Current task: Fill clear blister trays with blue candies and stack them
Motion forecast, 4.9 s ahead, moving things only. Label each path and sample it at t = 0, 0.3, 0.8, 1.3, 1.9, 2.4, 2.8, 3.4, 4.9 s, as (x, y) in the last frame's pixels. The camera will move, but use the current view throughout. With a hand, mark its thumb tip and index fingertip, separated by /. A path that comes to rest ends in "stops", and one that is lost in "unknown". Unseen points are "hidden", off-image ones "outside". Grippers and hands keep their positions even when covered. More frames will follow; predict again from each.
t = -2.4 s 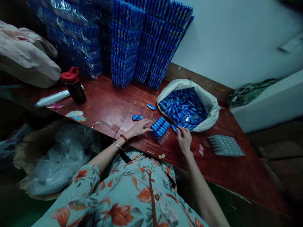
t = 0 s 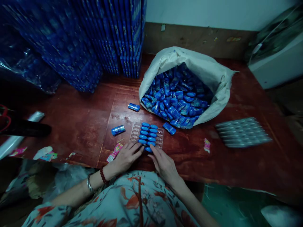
white sack of blue candies: (185, 88) (185, 88) (185, 88) (185, 88) (185, 88) (185, 88) (185, 88) (185, 88) (179, 75)
blue candy: (118, 130) (118, 130) (119, 131) (130, 126) (134, 124) (137, 124) (137, 125) (138, 128) (138, 128)
blue candy: (169, 129) (169, 128) (171, 133) (168, 135) (167, 133) (164, 128) (160, 128) (166, 132) (166, 132)
left hand: (138, 153)/(146, 149) (118, 131)/(116, 123) (119, 134)/(117, 129) (130, 129)/(130, 122) (132, 125)/(136, 120) (134, 126)/(133, 125) (138, 125)/(139, 126) (145, 112)/(146, 96) (143, 90)/(143, 81)
right hand: (154, 155)/(149, 146) (172, 137)/(172, 129) (172, 137)/(171, 132) (168, 138)/(169, 132) (166, 137)/(169, 132) (163, 131)/(162, 128) (160, 131)/(161, 130) (169, 112)/(173, 103) (186, 98)/(202, 94)

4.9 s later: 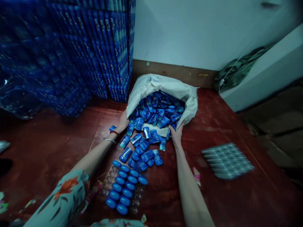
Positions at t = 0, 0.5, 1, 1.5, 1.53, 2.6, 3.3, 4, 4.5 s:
blue candy: hidden hidden hidden hidden hidden hidden (92, 189) (106, 180) (107, 177)
blue candy: hidden hidden hidden hidden hidden (131, 147) (162, 172) (144, 171) hidden
left hand: (129, 116)/(129, 107) (122, 134)/(124, 130) (130, 157)/(137, 143) (103, 169)/(110, 156) (101, 172)/(108, 158) (108, 154)/(104, 150) (101, 178)/(101, 171) (110, 171)/(118, 168) (113, 172)/(118, 173)
right hand: (170, 124)/(184, 120) (162, 146)/(162, 139) (136, 154)/(134, 141) (155, 173)/(151, 165) (157, 177)/(153, 168) (130, 147)/(132, 142) (161, 173)/(163, 167) (146, 175)/(141, 173) (145, 176)/(139, 175)

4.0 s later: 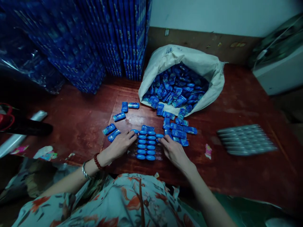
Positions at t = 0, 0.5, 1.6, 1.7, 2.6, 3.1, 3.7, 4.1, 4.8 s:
blue candy: (114, 135) (114, 135) (113, 143) (116, 144) (130, 140) (130, 141) (126, 142) (127, 141) (129, 140)
blue candy: hidden (167, 134) (167, 139) (170, 142) (158, 145) (157, 145) stops
left hand: (130, 138)/(136, 137) (133, 139)/(136, 140) (114, 145)/(113, 141) (116, 146)/(114, 141) (128, 142)/(133, 141) (129, 145)/(134, 144) (120, 145)/(125, 144) (131, 147)/(134, 149) (122, 137)/(126, 131)
right hand: (162, 143)/(157, 142) (161, 144)/(155, 143) (168, 143)/(169, 137) (171, 147)/(172, 141) (163, 150)/(158, 145) (158, 147)/(155, 147) (158, 152)/(158, 141) (158, 151)/(156, 140) (153, 126)/(152, 123)

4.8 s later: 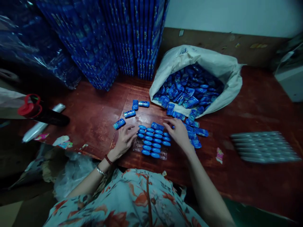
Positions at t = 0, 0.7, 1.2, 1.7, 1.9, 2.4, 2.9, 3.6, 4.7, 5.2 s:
blue candy: (135, 105) (135, 105) (135, 105) (135, 105) (135, 105) (135, 105) (135, 105) (135, 105) (135, 104) (131, 117)
blue candy: (119, 124) (127, 137) (138, 140) (141, 139) stops
blue candy: (158, 127) (182, 150) (165, 149) stops
blue candy: (130, 114) (130, 114) (130, 114) (130, 114) (131, 113) (124, 129) (134, 144) (138, 144) (138, 140) (138, 140)
blue candy: hidden hidden hidden hidden hidden (185, 150) (165, 155) (164, 153) stops
left hand: (133, 133)/(137, 128) (128, 137)/(125, 134) (133, 145)/(139, 142) (135, 142)/(139, 139) (133, 121)/(134, 116) (125, 127)/(125, 121) (128, 147)/(133, 143) (131, 146)/(140, 143) (136, 109)/(134, 102) (135, 125)/(136, 118)
right hand: (164, 125)/(163, 122) (184, 147)/(186, 144) (170, 152)/(165, 150) (175, 150)/(170, 143) (185, 136)/(183, 128) (186, 150)/(184, 143) (172, 160)/(163, 154) (171, 161)/(161, 151) (195, 148)/(195, 141) (188, 156)/(191, 146)

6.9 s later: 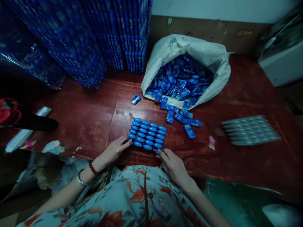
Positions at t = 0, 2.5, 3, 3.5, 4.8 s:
clear blister tray filled with candies: (146, 136) (110, 106) (92, 80) outside outside
left hand: (128, 145)/(135, 143) (108, 110)/(102, 106) (86, 86)/(78, 76) unknown
right hand: (161, 156)/(156, 151) (121, 113)/(121, 107) (109, 98)/(110, 82) outside (127, 109)/(124, 103)

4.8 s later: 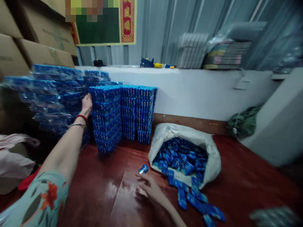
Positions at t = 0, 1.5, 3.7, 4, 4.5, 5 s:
empty clear blister tray: hidden hidden (286, 204) (240, 193) (239, 190) (240, 181)
left hand: (88, 92)/(92, 96) (172, 167)/(171, 161) (144, 209)/(141, 193) (125, 193)/(126, 185) outside/(153, 212) outside/(141, 217)
right hand: (138, 182)/(136, 175) (172, 167)/(173, 159) outside outside (230, 202)/(226, 184) (247, 188)/(245, 185)

